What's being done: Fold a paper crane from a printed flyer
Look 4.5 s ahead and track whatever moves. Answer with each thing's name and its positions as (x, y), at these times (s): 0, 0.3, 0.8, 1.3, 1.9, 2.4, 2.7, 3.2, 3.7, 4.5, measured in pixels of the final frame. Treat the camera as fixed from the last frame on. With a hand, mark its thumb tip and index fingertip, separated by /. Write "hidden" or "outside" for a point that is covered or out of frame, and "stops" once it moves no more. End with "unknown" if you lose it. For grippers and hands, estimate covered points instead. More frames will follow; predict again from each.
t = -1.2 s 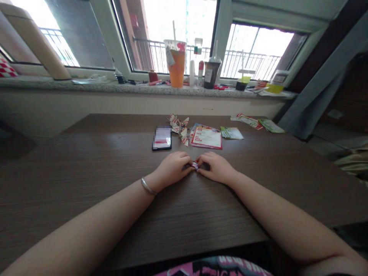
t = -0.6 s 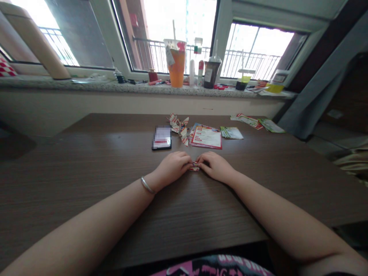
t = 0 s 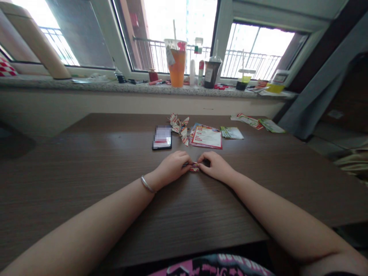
left hand: (191, 167)/(189, 166) (192, 167)/(190, 167) (193, 169)/(193, 167) (192, 169)/(190, 169) (195, 174)/(196, 168) (195, 169)/(194, 168) (195, 167)/(196, 168) (196, 168)/(194, 168) stops
right hand: (199, 165)/(199, 165) (199, 166)/(200, 166) (200, 169)/(198, 166) (199, 169)/(200, 169) (198, 166)/(200, 167) (197, 167)/(199, 170) (197, 166)/(199, 168) (197, 166)/(200, 169) stops

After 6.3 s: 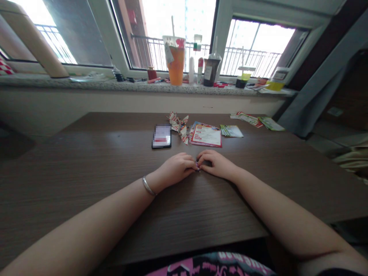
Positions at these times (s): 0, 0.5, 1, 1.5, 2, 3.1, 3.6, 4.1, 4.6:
folded colorful flyer paper: (197, 166) (195, 167) (195, 165) (194, 161) (193, 161) (193, 155) (193, 156) stops
left hand: (195, 170)/(197, 171) (196, 172)/(197, 167) (194, 167)/(195, 166) (193, 160)/(193, 160) (196, 165)/(195, 162) (196, 160)/(195, 158) (193, 158)/(194, 160) (195, 160)/(194, 160) (195, 162)/(195, 161)
right hand: (200, 167)/(199, 168) (200, 168)/(200, 168) (201, 163)/(201, 165) (202, 161)/(200, 159) (198, 162)/(201, 161) (200, 158)/(200, 156) (197, 162)/(199, 164) (196, 165)/(198, 164) (200, 160)/(198, 157)

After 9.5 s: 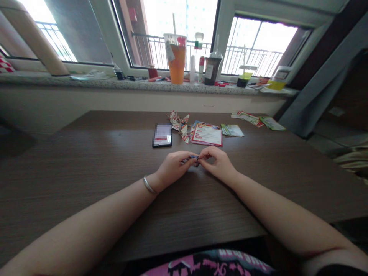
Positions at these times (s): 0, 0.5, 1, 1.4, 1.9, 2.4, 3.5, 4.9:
left hand: (195, 160)/(198, 159) (194, 157)/(196, 164) (193, 155)/(196, 156) (192, 155)/(193, 155) (191, 154)/(192, 156) (193, 156)/(196, 148) (199, 162)/(196, 160) (191, 151)/(189, 155)

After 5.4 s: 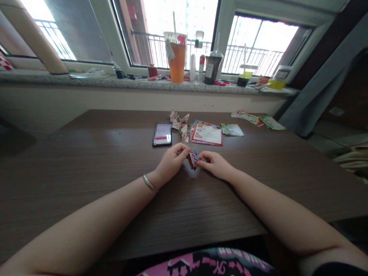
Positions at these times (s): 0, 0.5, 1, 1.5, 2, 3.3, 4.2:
left hand: (190, 149)/(189, 154) (191, 151)/(190, 154) (197, 156)/(197, 156) (198, 157)/(197, 159) (193, 157)/(192, 155) (194, 157)/(194, 159) (198, 157)/(195, 156)
right hand: (196, 163)/(197, 165) (196, 163)/(200, 165) (199, 157)/(199, 156) (197, 158)/(198, 157) (198, 156)/(206, 156) (198, 158)/(202, 158) (199, 160)/(195, 161)

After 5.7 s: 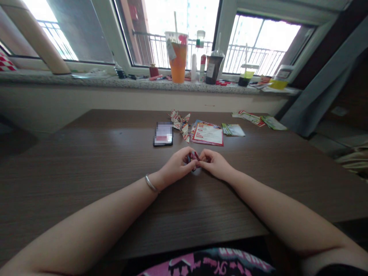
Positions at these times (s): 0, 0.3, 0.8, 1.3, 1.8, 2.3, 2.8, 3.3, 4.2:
folded colorful flyer paper: (194, 160) (194, 162) (194, 163) (196, 153) (196, 152) (199, 158) stops
right hand: (196, 164)/(200, 163) (195, 165)/(199, 164) (194, 166)/(198, 166) (197, 159)/(199, 160) (197, 159)/(199, 157) (201, 155)/(202, 149) (202, 156)/(205, 154) (202, 158)/(203, 154) (204, 161)/(203, 158)

